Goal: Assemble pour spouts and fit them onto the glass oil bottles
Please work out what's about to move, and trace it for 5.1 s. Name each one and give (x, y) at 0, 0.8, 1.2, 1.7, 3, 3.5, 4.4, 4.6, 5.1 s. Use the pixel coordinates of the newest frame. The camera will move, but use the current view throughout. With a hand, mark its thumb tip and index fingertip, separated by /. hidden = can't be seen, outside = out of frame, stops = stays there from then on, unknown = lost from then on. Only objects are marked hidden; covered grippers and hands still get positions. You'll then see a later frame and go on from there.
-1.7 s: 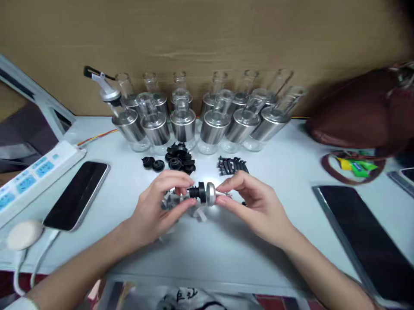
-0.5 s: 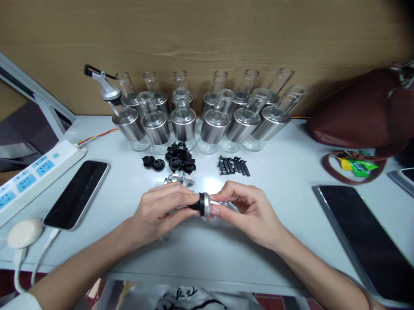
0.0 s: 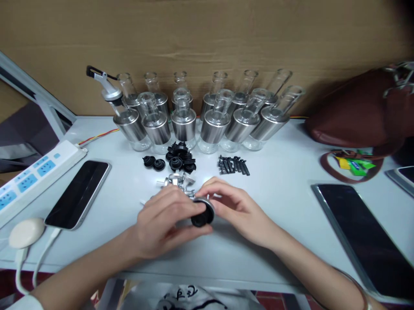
silver pour spout: (208, 204) (205, 188) (205, 190) (204, 197) (205, 200) (208, 198) (209, 199) (209, 198) (207, 196)
black ribbed stopper: (202, 215) (206, 198) (206, 202) (204, 208) (206, 209) (208, 208) (207, 211) (207, 211) (204, 208)
left hand: (212, 226)/(210, 212) (197, 204)/(203, 187) (201, 210)/(205, 188) (197, 216)/(208, 198) (198, 212)/(208, 197) (200, 212)/(213, 197) (204, 210)/(217, 198) (206, 213)/(216, 198) (202, 210)/(214, 194)
right hand: (206, 202)/(199, 200) (212, 206)/(204, 189) (212, 211)/(204, 190) (212, 218)/(200, 197) (206, 216)/(213, 206) (207, 217)/(219, 208) (252, 171)/(253, 175) (254, 173)/(253, 175) (259, 173)/(256, 176)

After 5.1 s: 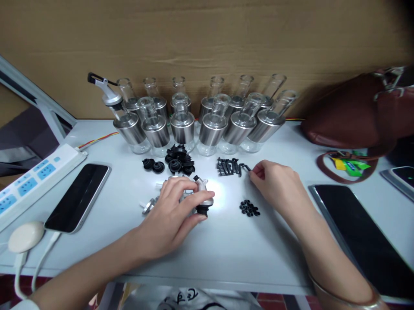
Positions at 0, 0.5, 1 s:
silver pour spout: (205, 198) (210, 202) (211, 205)
black ribbed stopper: (202, 210) (207, 216) (208, 220)
black spout lever: (246, 168) (215, 175) (211, 186)
left hand: (201, 211)/(213, 196) (202, 213)/(214, 203) (205, 218)/(216, 205)
right hand: (256, 174)/(254, 177) (229, 182)/(223, 184) (224, 195)/(219, 197)

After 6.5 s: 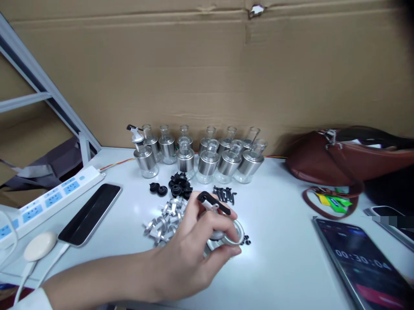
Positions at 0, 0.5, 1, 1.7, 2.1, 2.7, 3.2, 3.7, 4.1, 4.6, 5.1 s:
silver pour spout: (215, 220) (216, 221) (222, 217) (230, 222) (231, 218) (243, 225) (226, 200) (217, 190) (206, 204) (214, 203) (219, 210)
black ribbed stopper: hidden hidden hidden (228, 235) (228, 230) (241, 238) (225, 210) (218, 198) (208, 214) (216, 210) (220, 218)
black spout lever: (215, 201) (215, 203) (223, 192) (229, 195) (231, 191) (239, 196) (225, 182) (212, 172) (210, 178) (208, 186) (206, 192)
glass oil bottle with steel sleeve: (227, 238) (227, 237) (225, 242) (220, 249) (220, 259) (220, 259) (220, 262) (228, 239) (230, 254) (233, 257) (234, 273)
left hand: (231, 243)/(233, 243) (229, 246)/(234, 238) (239, 254)/(238, 218) (253, 255)/(249, 229) (251, 247)/(253, 223) (255, 252)/(257, 227) (235, 231)/(236, 203) (228, 209)/(226, 189) (221, 216)/(223, 212) (228, 227)/(222, 208) (236, 258)/(241, 199)

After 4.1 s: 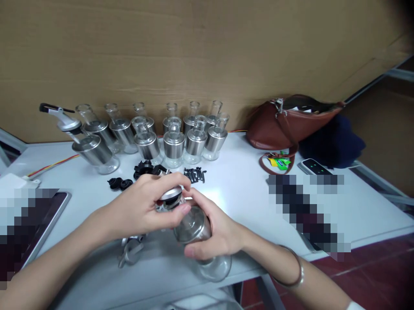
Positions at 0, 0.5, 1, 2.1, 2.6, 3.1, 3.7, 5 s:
silver pour spout: (170, 193) (178, 189) (183, 195) (184, 196) (156, 190) (124, 149) (99, 118) (107, 122)
black ribbed stopper: (173, 202) (181, 196) (186, 203) (185, 205) (154, 200) hidden hidden (109, 131)
black spout lever: (170, 164) (169, 172) (168, 180) hidden hidden hidden (88, 98) (99, 108)
glass oil bottle with steel sleeve: (197, 237) (203, 238) (206, 255) (204, 256) (193, 252) (150, 188) (120, 143) (122, 150)
left hand: (186, 202)/(188, 196) (194, 210)/(188, 192) (203, 239)/(206, 179) (196, 217)/(201, 186) (166, 186)/(183, 183) unknown
right hand: (186, 258)/(176, 204) (190, 249)/(178, 197) (186, 257)/(174, 184) (185, 252)/(182, 195) (220, 223)/(189, 173) (222, 168)/(214, 152) (215, 174)/(203, 160) (167, 218)/(168, 218)

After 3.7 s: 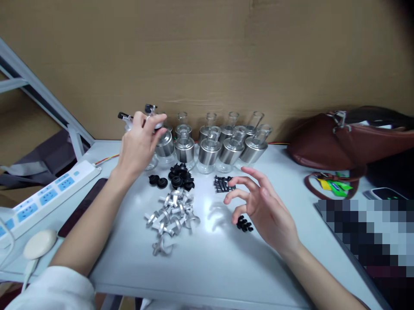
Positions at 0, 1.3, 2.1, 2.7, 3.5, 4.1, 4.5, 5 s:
black spout lever: (151, 108) (156, 116) stops
silver pour spout: (192, 221) (192, 221) (200, 210) (200, 212) (205, 222) (207, 225) (208, 227) (211, 228)
small black nozzle cap: hidden hidden hidden hidden hidden (239, 215) (235, 202) (220, 214)
left hand: (164, 128)/(162, 116) (178, 186)/(182, 184) (200, 223)/(205, 219) (186, 219)/(200, 220) (203, 230)/(205, 228) (200, 232)/(207, 227) (202, 234)/(209, 230) (204, 237)/(211, 233)
right hand: (259, 185)/(244, 170) (199, 220)/(200, 220) (205, 219)/(206, 220) (214, 207)/(205, 204) (230, 200)/(231, 207) (238, 211)/(239, 220) (233, 198)/(234, 206) (217, 211)/(222, 215)

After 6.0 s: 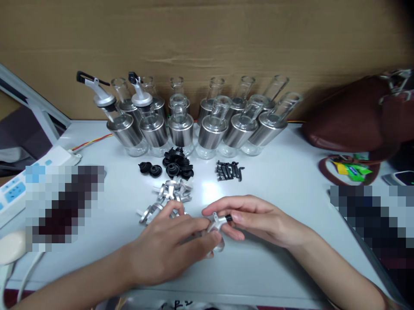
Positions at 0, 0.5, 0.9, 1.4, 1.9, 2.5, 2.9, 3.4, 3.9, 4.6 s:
silver pour spout: (217, 232) (218, 236) (219, 236) (218, 232) (220, 212) (221, 209) (222, 196) (217, 206) (216, 206) (216, 214)
black ribbed stopper: hidden hidden hidden hidden (171, 171) (169, 171) (193, 193) (205, 207) (204, 206) (206, 215)
left hand: (210, 242)/(217, 239) (212, 246)/(218, 243) (212, 245)/(218, 238) (209, 250)/(214, 223) (165, 172)/(175, 164) (166, 172)/(169, 169) (181, 194)/(183, 193) (195, 212)/(194, 209) (193, 211)/(198, 207) (195, 222)/(203, 223)
right hand: (228, 217)/(201, 216) (230, 218)/(212, 225) (229, 217)/(213, 224) (225, 223)/(221, 221) (225, 205)/(227, 205) (228, 200)/(230, 201) (231, 193)/(236, 195) (221, 206)/(231, 204) (219, 213)/(223, 209) (217, 218)/(229, 216)

